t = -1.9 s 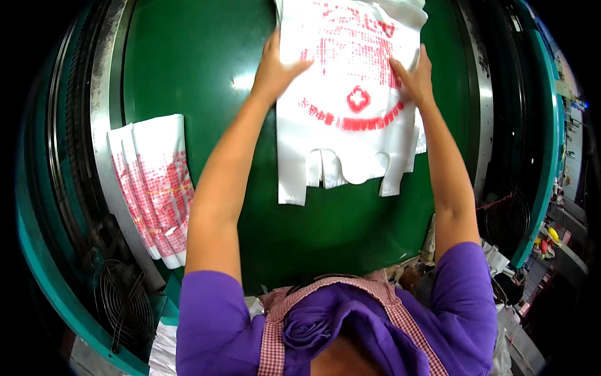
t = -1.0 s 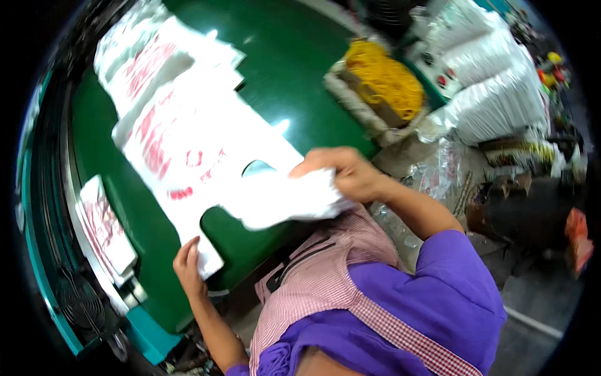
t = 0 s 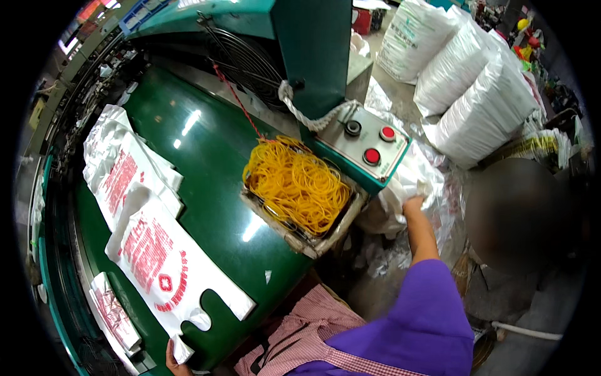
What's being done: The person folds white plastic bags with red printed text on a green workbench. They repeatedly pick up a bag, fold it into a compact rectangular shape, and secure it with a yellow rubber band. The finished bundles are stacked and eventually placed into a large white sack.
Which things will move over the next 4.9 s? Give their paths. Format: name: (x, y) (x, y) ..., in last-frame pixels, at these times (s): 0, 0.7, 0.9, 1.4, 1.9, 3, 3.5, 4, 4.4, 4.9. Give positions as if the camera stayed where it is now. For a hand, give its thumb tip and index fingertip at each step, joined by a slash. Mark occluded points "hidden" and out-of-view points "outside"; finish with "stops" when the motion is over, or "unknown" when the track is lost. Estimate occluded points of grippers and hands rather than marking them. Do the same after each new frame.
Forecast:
white bag stack with red print: (161, 265) (176, 286) (174, 288) (172, 284) (163, 281) (199, 307) (203, 307) (220, 334) (171, 297) (203, 314)
yellow rubber band: hidden hidden hidden hidden hidden hidden hidden (235, 171) (168, 196) (167, 283)
left hand: (181, 351)/(170, 339) (206, 367)/(194, 358) (197, 359)/(195, 354) (211, 345)/(199, 329) (176, 308)/(161, 298) (191, 338)/(190, 327) (179, 318)/(170, 309) (209, 342)/(198, 327) (160, 317)/(155, 301) (188, 335)/(175, 309)
right hand: (401, 206)/(406, 203) (276, 305)/(245, 308) (267, 308)/(248, 312) (205, 319)/(201, 310) (208, 311)/(184, 286) (227, 297)/(212, 297) (204, 294)/(208, 280) (233, 164)/(236, 156) (160, 205)/(161, 196) (178, 287)/(180, 299)

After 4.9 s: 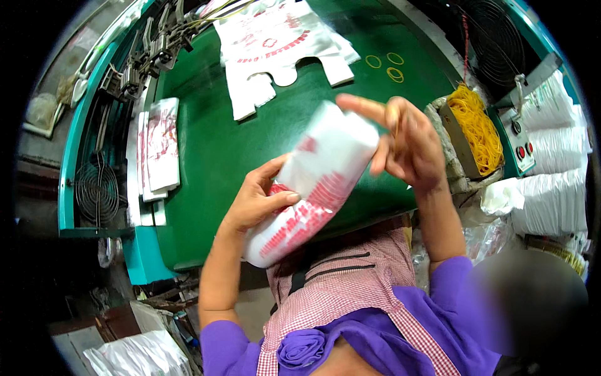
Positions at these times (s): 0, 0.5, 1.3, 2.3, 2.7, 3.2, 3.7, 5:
white bag stack with red print: (310, 186) (235, 163) (176, 137) stops
white bag stack with red print: (268, 38) (268, 38) (304, 145) (317, 123) (319, 129) (304, 129) (306, 170) (317, 183)
yellow rubber band: (393, 115) (217, 160) hidden hidden hidden hidden hidden hidden
yellow rubber band: hidden (403, 109) (403, 109) (403, 109) (403, 109) (403, 109) (403, 109) (391, 119)
left hand: (292, 196)/(292, 161) (232, 175)/(220, 143) (268, 249)/(281, 232) (305, 161)/(301, 151) (298, 216)/(314, 196) (293, 184)/(302, 155) (274, 204)/(284, 189) (306, 197)/(306, 175)
right hand: (406, 126)/(393, 138) (236, 195)/(224, 145) (388, 228)/(367, 190) (346, 175)/(339, 162) (326, 172)/(320, 155) (332, 186)/(326, 152) (360, 177)/(340, 146) (389, 118)/(395, 116)

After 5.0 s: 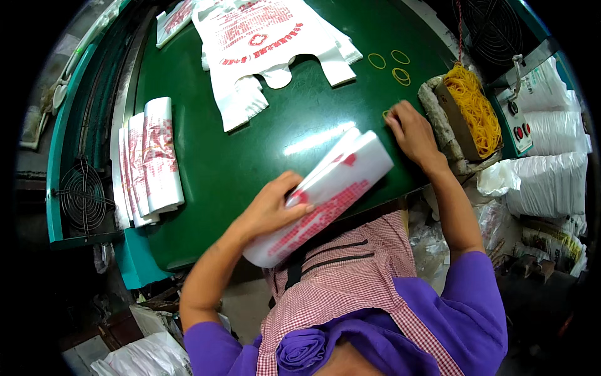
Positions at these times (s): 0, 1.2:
white bag stack with red print: (319, 196) (167, 154)
left hand: (308, 210)/(305, 185) (183, 185)/(179, 168)
right hand: (387, 116)/(393, 114) (190, 150)/(185, 138)

